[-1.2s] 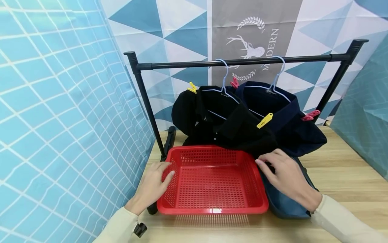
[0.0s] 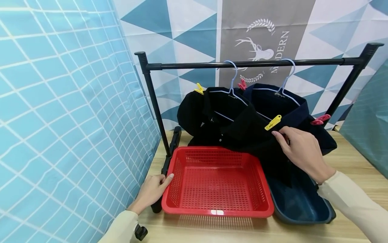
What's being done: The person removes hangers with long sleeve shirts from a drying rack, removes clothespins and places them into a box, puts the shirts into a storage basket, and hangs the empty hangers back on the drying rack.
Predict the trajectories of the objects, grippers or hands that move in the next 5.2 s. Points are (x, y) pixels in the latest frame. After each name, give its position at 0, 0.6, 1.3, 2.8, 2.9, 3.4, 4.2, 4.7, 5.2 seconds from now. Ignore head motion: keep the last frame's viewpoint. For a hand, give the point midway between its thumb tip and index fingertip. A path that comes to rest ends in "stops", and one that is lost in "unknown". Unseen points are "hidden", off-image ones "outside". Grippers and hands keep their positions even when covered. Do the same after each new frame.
black collared shirt: (235, 130) (234, 130) (234, 126) (221, 133) (218, 141) (213, 161) (211, 173) (211, 174) (209, 176)
light blue hanger: (231, 95) (229, 94) (232, 88) (226, 95) (222, 103) (215, 127) (214, 146) (212, 151) (209, 158)
yellow clothespin: (273, 122) (275, 120) (286, 115) (292, 124) (286, 131) (272, 149) (266, 164) (264, 166) (261, 168)
yellow clothespin: (199, 89) (199, 91) (189, 86) (166, 99) (162, 109) (163, 134) (168, 155) (168, 160) (167, 171)
left hand: (165, 183) (165, 184) (164, 184) (162, 184) (162, 183) (161, 184) (126, 155) (156, 167) (156, 185)
right hand: (275, 137) (275, 132) (286, 126) (290, 138) (285, 144) (273, 162) (267, 176) (266, 178) (264, 179)

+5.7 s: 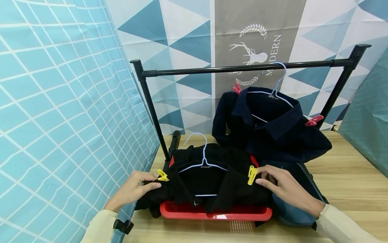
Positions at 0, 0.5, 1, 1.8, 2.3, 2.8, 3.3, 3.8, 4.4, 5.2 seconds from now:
yellow clothespin: (252, 175) (250, 175) (252, 176) (252, 177) (254, 177) (255, 176) (259, 172) (256, 168) (263, 166) (275, 165)
right hand: (254, 179) (250, 177) (251, 174) (252, 176) (254, 176) (257, 173) (262, 167) (256, 165) (262, 162) (274, 162)

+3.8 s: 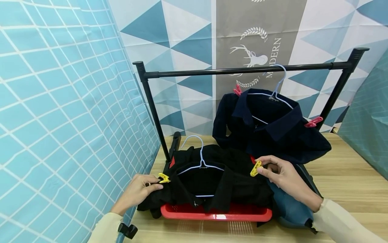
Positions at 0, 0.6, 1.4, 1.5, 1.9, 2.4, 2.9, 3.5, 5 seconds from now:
yellow clothespin: (256, 169) (263, 167) (275, 166) (277, 166) (282, 167) (285, 172) (290, 176) (292, 175) hidden
right hand: (256, 166) (262, 163) (274, 163) (276, 163) (280, 164) (282, 170) (288, 177) (289, 179) (278, 184)

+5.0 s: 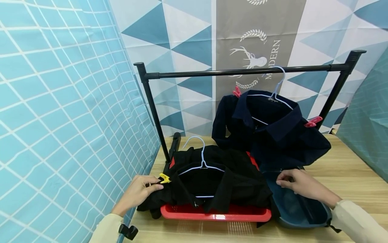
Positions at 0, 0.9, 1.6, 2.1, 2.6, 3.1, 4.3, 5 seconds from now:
right hand: (277, 184) (254, 169) (236, 168) (221, 168) (203, 172) (187, 176) (157, 179) (158, 182)

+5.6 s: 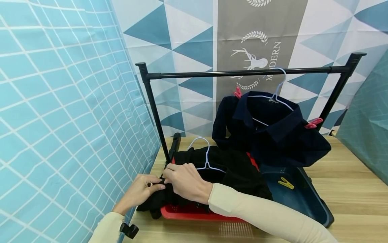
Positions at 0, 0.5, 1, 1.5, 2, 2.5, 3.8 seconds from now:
yellow clothespin: hidden (164, 176) (164, 174) (172, 172) (179, 170) (185, 168) (211, 162)
right hand: (161, 181) (160, 180) (158, 175) (165, 175) (173, 172) (180, 169) (209, 162)

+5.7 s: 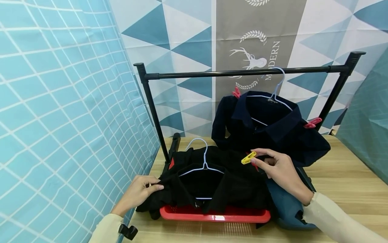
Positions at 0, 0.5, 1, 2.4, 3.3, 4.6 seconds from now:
yellow clothespin: (249, 158) (257, 162) (265, 168) (282, 184) (289, 189) (289, 197)
right hand: (251, 157) (259, 161) (267, 167) (282, 183) (286, 191) (284, 195)

